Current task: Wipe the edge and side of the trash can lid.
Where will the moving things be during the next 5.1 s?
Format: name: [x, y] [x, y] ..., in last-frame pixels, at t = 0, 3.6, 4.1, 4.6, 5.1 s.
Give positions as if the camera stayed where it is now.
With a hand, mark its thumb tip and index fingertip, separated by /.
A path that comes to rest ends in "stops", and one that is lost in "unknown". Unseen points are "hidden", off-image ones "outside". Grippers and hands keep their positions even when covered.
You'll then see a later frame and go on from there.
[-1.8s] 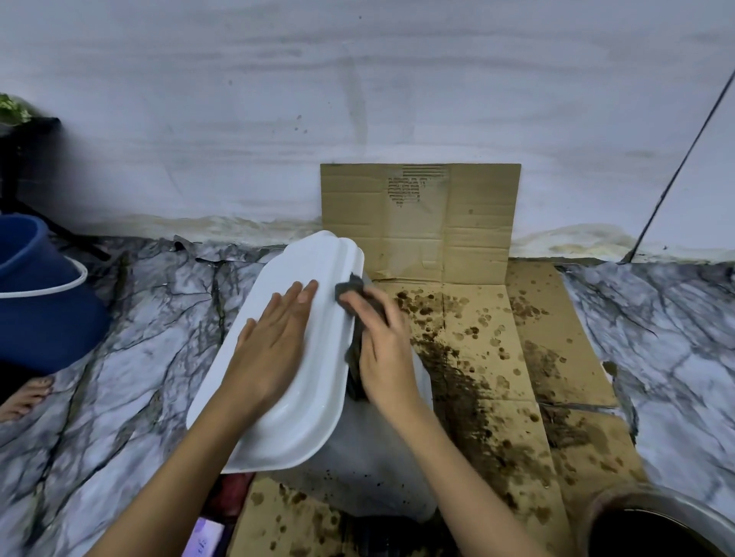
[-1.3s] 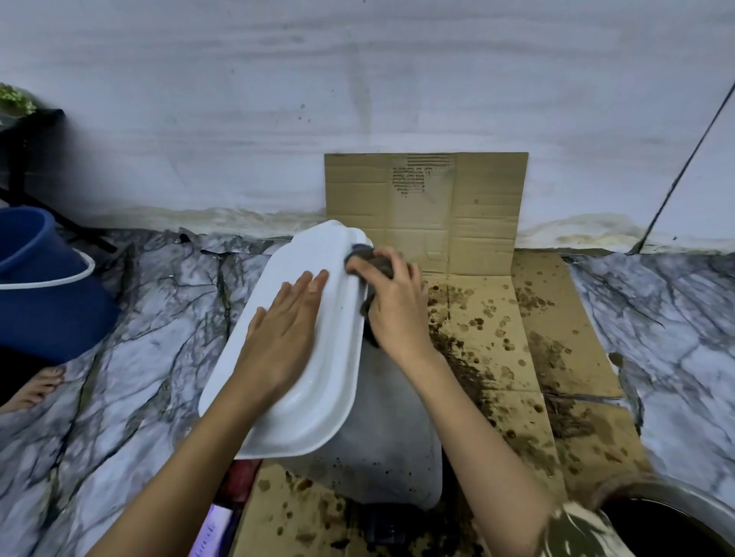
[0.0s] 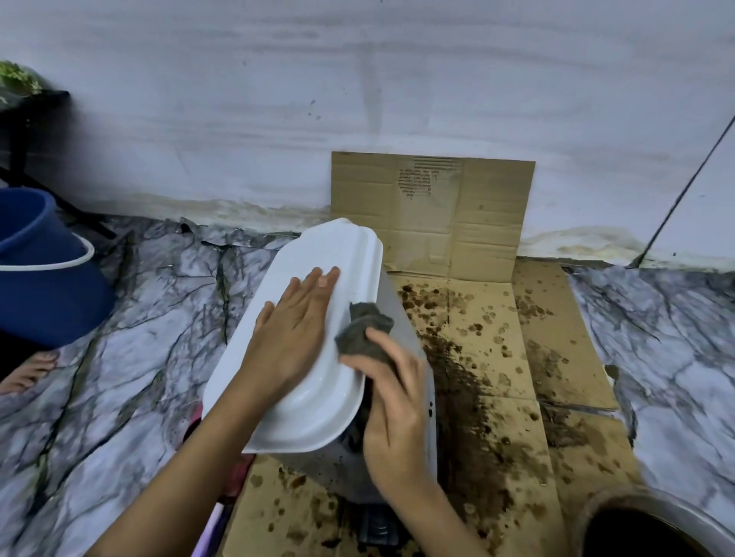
gray pedal trash can with white lid: [335, 373] [341, 373] [342, 384] [344, 384] [349, 382]
dark olive cleaning cloth: [362, 345] [428, 461] [420, 453] [369, 423] [378, 432]
left hand: [324, 281]/[340, 264] [315, 282]/[303, 271] [323, 285]/[330, 266] [341, 286]/[348, 265] [343, 286]/[347, 263]
right hand: [373, 378]/[346, 356] [435, 427]/[437, 421] [426, 426]/[425, 405] [384, 389]/[382, 354] [393, 405]/[395, 373]

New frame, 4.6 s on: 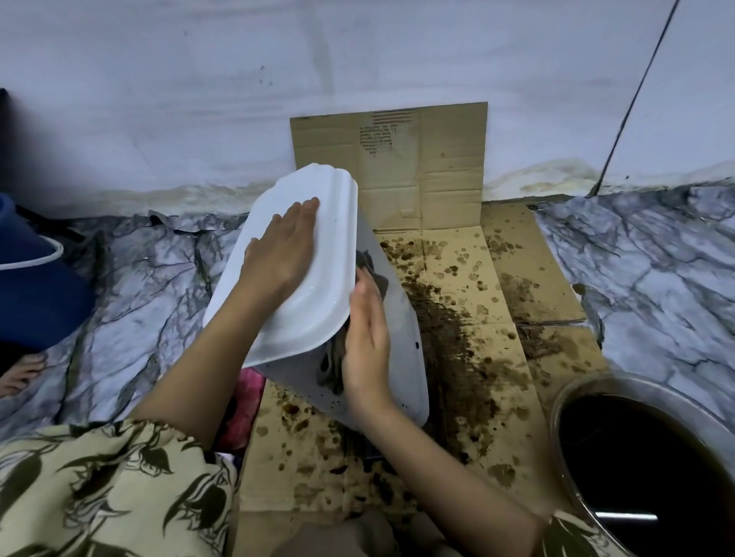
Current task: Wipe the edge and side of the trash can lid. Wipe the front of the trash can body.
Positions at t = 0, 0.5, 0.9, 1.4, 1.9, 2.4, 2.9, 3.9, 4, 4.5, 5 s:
gray pedal trash can with white lid: [324, 310] [328, 307] [324, 308] [324, 306] [380, 315] [389, 337] [381, 313] [387, 272] stops
dark olive cleaning cloth: [347, 327] [361, 345] [411, 418] [375, 286] [447, 297] [522, 347] [419, 271] [421, 274] [419, 244] [425, 251] [438, 330]
left hand: [305, 214]/[312, 200] [307, 213]/[309, 197] [289, 206]/[291, 205] [284, 211]/[293, 198] [409, 226]/[403, 208] [392, 226]/[404, 204] [359, 269]/[368, 236] [377, 150]/[377, 141] [379, 152]/[377, 142] [376, 151]/[375, 143] [372, 147]/[374, 142]
right hand: [356, 294]/[351, 267] [370, 318]/[369, 294] [419, 387]/[426, 381] [358, 272]/[374, 262] [455, 283]/[440, 274] [546, 300]/[512, 278] [390, 324]/[393, 270] [393, 283]/[426, 238] [400, 229]/[457, 194] [395, 261]/[419, 225] [408, 366]/[423, 325]

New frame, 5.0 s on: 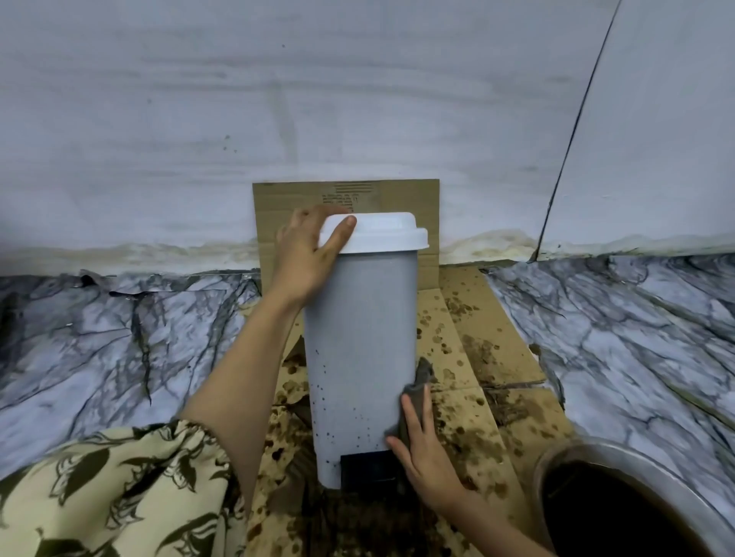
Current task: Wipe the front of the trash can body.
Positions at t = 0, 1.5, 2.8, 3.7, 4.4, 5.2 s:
gray pedal trash can with white lid: [363, 342] [359, 331] [362, 333] [361, 324] stops
dark olive cleaning cloth: [415, 404] [408, 428] [319, 414] [336, 444] [338, 445] [344, 417]
right hand: [384, 448]/[398, 399] [400, 473]/[394, 432] [306, 450]/[288, 400] [322, 493]/[327, 479] [301, 497]/[341, 486] [335, 446]/[324, 430]

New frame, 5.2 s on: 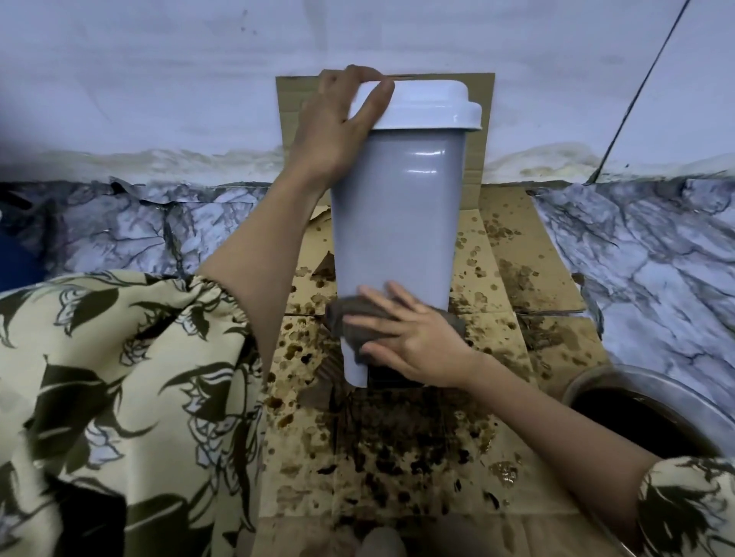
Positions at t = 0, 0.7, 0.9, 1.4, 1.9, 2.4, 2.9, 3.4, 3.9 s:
dark olive cleaning cloth: [373, 325] [394, 315] [400, 322] [354, 330] [370, 323] [440, 363] [376, 322] [433, 220] [437, 210]
right hand: [363, 351]/[352, 337] [378, 350]/[357, 332] [396, 352]/[378, 344] [340, 377]/[333, 361] [364, 353]/[348, 342] [428, 358]/[445, 324] [351, 358]/[335, 342] [398, 226]/[433, 179] [419, 179]/[485, 143]

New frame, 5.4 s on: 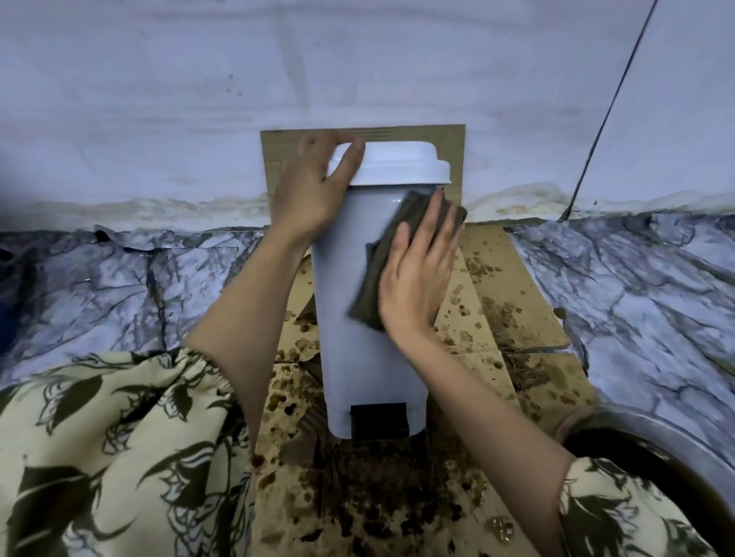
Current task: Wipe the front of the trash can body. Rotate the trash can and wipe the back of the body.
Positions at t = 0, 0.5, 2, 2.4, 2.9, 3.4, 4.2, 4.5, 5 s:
gray pedal trash can with white lid: [370, 287] [374, 299] [381, 348] [379, 362] [389, 357] [389, 357] [383, 341] [382, 326] [382, 316]
dark olive cleaning cloth: [399, 258] [386, 262] [424, 296] [455, 281] [459, 238] [407, 272] [425, 249] [375, 271] [424, 271]
left hand: [355, 145]/[357, 144] [354, 158]/[357, 155] [318, 245]/[279, 230] [298, 242]/[223, 224] [321, 278]/[239, 282] [317, 270]/[291, 247] [324, 236]/[339, 227] [332, 211]/[342, 201] [370, 204]/[348, 190]
right hand: [402, 228]/[434, 201] [331, 251]/[398, 211] [476, 207]/[440, 249] [508, 270]/[529, 275] [494, 237]/[523, 220] [359, 295]/[362, 243] [417, 270]/[444, 213] [372, 303]/[363, 264] [401, 282]/[423, 246]

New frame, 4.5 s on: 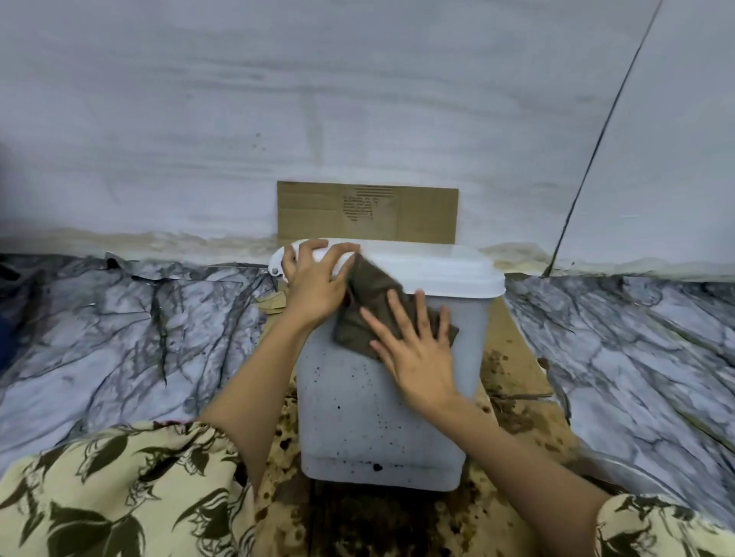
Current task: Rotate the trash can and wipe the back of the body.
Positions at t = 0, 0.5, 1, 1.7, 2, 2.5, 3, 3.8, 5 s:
gray pedal trash can with white lid: [385, 362] [385, 353] [388, 349] [390, 351] [390, 350] [390, 349] [387, 346] [392, 338] [387, 335]
dark olive cleaning cloth: [381, 312] [422, 315] [450, 343] [462, 310] [472, 310] [461, 329] [433, 333] [391, 430] [428, 377]
left hand: [348, 259]/[356, 251] [380, 255]/[360, 241] [385, 263]/[354, 240] [385, 264]/[354, 242] [387, 265]/[355, 242] [389, 263]/[357, 241] [386, 262]/[355, 241] [388, 259]/[357, 239] [361, 243]/[350, 230]
right hand: [377, 341]/[371, 306] [402, 324]/[423, 293] [433, 356]/[449, 327] [460, 283]/[501, 272] [473, 290]/[486, 270] [447, 317]/[480, 295] [396, 333]/[421, 304] [365, 464]/[352, 421] [401, 384]/[410, 348]

